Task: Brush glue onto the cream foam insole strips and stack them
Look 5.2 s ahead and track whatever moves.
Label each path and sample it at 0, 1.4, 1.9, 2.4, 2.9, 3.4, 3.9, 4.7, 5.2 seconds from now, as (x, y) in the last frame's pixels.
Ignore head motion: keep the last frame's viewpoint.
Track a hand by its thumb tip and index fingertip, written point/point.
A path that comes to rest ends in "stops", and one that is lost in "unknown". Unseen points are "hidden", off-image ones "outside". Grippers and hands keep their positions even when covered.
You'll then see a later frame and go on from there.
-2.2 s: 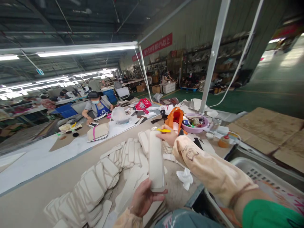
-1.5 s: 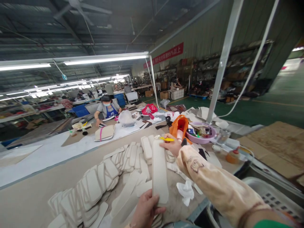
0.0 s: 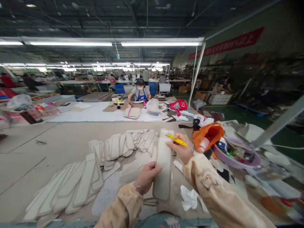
yellow-handled glue brush: (177, 140) hidden hidden (147, 168) (132, 186) (133, 189) (159, 188) (141, 194) (162, 188)
layered cream foam insole: (163, 168) outside outside outside outside hidden hidden hidden hidden
left hand: (163, 167)/(166, 166) outside outside outside (119, 205)/(121, 185) (120, 202)/(124, 186) (120, 201)/(124, 186) stops

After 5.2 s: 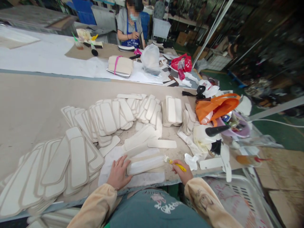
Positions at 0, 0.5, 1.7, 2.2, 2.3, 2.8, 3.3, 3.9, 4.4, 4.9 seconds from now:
yellow-handled glue brush: (176, 165) (167, 164) (186, 170) (196, 167) (199, 167) (210, 164) (186, 156) (170, 158) (168, 158) (168, 157)
cream foam strip: (162, 144) (162, 144) (162, 144) (162, 144) (164, 142) (167, 138) (155, 161) (145, 164) stops
left hand: (129, 175)/(130, 162) (129, 174)/(130, 162) (130, 167)/(130, 157) (151, 141)/(154, 141) (150, 140)/(154, 141) (158, 144)/(157, 147) (139, 167)/(138, 163) (127, 166)/(126, 163) stops
right hand: (173, 164)/(172, 166) (164, 165)/(163, 166) (182, 167)/(180, 166) unknown

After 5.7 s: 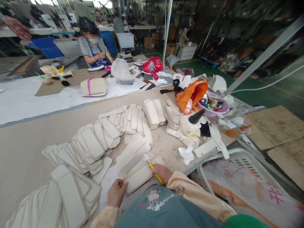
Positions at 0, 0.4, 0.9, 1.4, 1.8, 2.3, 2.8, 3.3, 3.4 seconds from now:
yellow-handled glue brush: (153, 168) (166, 163) (157, 162) (164, 155) (173, 156) (176, 166) (175, 175) (165, 192) (163, 195)
beige insole backing piece: (144, 180) (144, 179) (137, 172) (156, 188) (157, 179) (143, 188) (145, 214) outside outside
cream foam strip: (143, 175) (143, 174) (138, 164) (149, 169) (146, 162) (135, 168) (137, 179) (130, 203) (130, 206)
left hand: (126, 182)/(124, 185) (125, 182)/(123, 186) (131, 169)/(127, 165) (144, 161)/(141, 150) (133, 153)/(131, 146) (106, 164)/(104, 158) (133, 189)/(130, 176) outside/(124, 211) outside/(122, 217)
right hand: (153, 174)/(153, 174) (165, 166)/(163, 166) (149, 170)/(154, 163) (155, 163)/(161, 156) (167, 165)/(170, 156) (166, 180)/(170, 166) (166, 189)/(170, 176) (161, 214)/(162, 194) (159, 214)/(160, 195)

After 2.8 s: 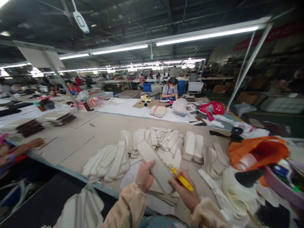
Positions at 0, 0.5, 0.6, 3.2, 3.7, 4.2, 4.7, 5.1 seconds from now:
yellow-handled glue brush: (181, 179) (168, 186) (167, 187) (160, 177) (156, 182) (156, 181) (182, 189) (155, 183)
beige insole backing piece: (156, 167) (143, 179) (142, 181) hidden hidden hidden hidden hidden
cream foam strip: (156, 167) (143, 178) (142, 180) hidden hidden hidden hidden hidden
left hand: (155, 159)/(155, 155) (142, 172)/(145, 168) (140, 174)/(143, 169) (91, 196)/(89, 195) (143, 190)/(146, 174) (143, 188)/(146, 174) stops
right hand: (171, 179)/(178, 179) (160, 193)/(166, 188) (158, 191)/(164, 188) (157, 174)/(158, 177) (155, 180)/(155, 184) (154, 179)/(153, 181) (179, 186)/(179, 189) (153, 181)/(152, 183)

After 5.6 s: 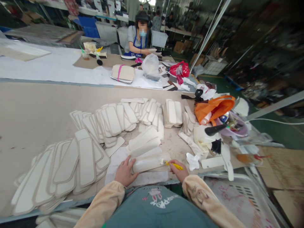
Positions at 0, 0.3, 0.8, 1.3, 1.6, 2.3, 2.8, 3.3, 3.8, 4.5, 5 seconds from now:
yellow-handled glue brush: (173, 165) (173, 164) (154, 168) (171, 166) (172, 166) (185, 167) (190, 164) (195, 161) (183, 151) (175, 154) (173, 153)
cream foam strip: (146, 147) (146, 147) (146, 147) (146, 147) (146, 147) (146, 147) (150, 143) (152, 149) (155, 158) (151, 161) (149, 162)
left hand: (136, 173)/(135, 160) (136, 173)/(135, 160) (136, 172)/(135, 159) (136, 172)/(134, 159) (136, 173)/(135, 160) (133, 153)/(133, 151) (143, 136)/(141, 135) unknown
right hand: (170, 164)/(169, 165) (171, 164)/(169, 162) (152, 170)/(149, 169) (169, 165)/(168, 164) (169, 166)/(167, 165) (183, 167)/(179, 165) unknown

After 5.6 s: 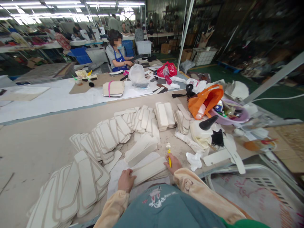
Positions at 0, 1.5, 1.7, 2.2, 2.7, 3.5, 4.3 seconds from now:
yellow-handled glue brush: (170, 158) (161, 151) (162, 150) (159, 152) (159, 163) (161, 170) (153, 161)
beige insole backing piece: (150, 174) (146, 173) (145, 171) (139, 157) (130, 159) (131, 168) (138, 170)
cream foam strip: (149, 170) (146, 169) (145, 167) (139, 154) (130, 156) (131, 165) (138, 167)
left hand: (133, 176)/(132, 173) (135, 154)/(136, 143) (134, 150)/(137, 143) (128, 141)/(128, 137) (108, 140)/(105, 141) (105, 150)/(104, 150) (134, 162)/(133, 157)
right hand: (167, 163)/(167, 158) (146, 159)/(155, 151) (147, 157)/(157, 149) (147, 164)/(156, 153) (149, 176)/(156, 164) (151, 180)/(158, 170) (143, 172)/(149, 162)

